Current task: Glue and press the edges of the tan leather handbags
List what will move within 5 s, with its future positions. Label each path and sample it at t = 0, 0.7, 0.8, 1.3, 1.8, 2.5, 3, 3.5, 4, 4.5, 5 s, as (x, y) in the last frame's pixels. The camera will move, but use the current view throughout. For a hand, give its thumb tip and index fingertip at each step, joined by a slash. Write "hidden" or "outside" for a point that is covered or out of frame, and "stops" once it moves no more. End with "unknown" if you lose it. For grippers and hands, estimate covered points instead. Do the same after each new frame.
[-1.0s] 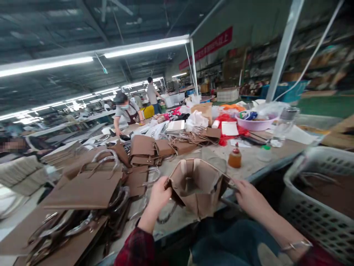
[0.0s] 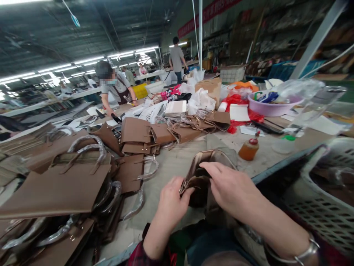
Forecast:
tan leather handbag: (209, 188) (220, 192) (221, 192) (224, 194) (225, 193) (229, 192) (230, 190) (230, 191) (232, 190) stops
left hand: (189, 187)/(189, 185) (190, 191)/(198, 185) (192, 190)/(200, 182) (199, 190)/(204, 187) (197, 194)/(205, 195) (203, 192)/(208, 190) (202, 189)/(207, 190) (199, 187)/(198, 179) (197, 188)/(204, 186) (203, 187)/(207, 186) (202, 187)/(208, 186)
right hand: (214, 178)/(201, 167) (214, 188)/(202, 188) (216, 188)/(202, 184) (219, 191)/(208, 185) (224, 192)/(209, 191) (224, 193)/(214, 192) (215, 191)/(206, 189) (212, 178)/(213, 181) (221, 184)/(211, 185) (221, 187)/(213, 186) (218, 186)/(213, 183)

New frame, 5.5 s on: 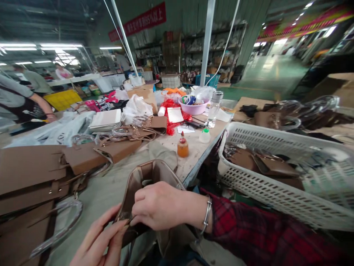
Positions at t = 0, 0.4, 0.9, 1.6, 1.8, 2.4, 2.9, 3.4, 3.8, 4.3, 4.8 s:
tan leather handbag: (152, 205) (156, 213) (154, 212) (154, 203) (154, 200) (151, 201) (152, 202) (145, 207) (148, 198) (149, 200) (155, 195)
left hand: (122, 229)/(126, 223) (123, 225)/(117, 213) (121, 220)/(110, 206) (124, 210)/(123, 203) (123, 209)/(121, 206) (122, 207)/(125, 202) (124, 192)/(129, 186) (118, 195)/(121, 197) (130, 182)/(131, 186) (123, 181)/(127, 189) (129, 180)/(126, 192)
right hand: (131, 223)/(140, 217) (132, 214)/(137, 216) (128, 207)/(135, 206) (141, 182)/(140, 183) (140, 178)/(141, 179) (135, 174)/(130, 173) (135, 174)/(131, 175) (134, 174)/(132, 176) (137, 170)/(136, 173) (143, 169)/(139, 165) (142, 163)/(141, 165)

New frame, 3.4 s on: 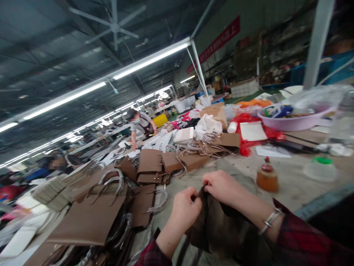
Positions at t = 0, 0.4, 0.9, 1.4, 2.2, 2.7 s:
tan leather handbag: (218, 223) (220, 216) (222, 218) (228, 217) stops
left hand: (195, 198)/(198, 202) (204, 192)/(204, 196) (198, 189)/(201, 197) (203, 190)/(201, 199) (204, 183)/(203, 192) (205, 181)/(207, 184)
right hand: (208, 186)/(206, 187) (210, 184)/(209, 186) (216, 185)/(212, 180) (215, 179)/(213, 180) stops

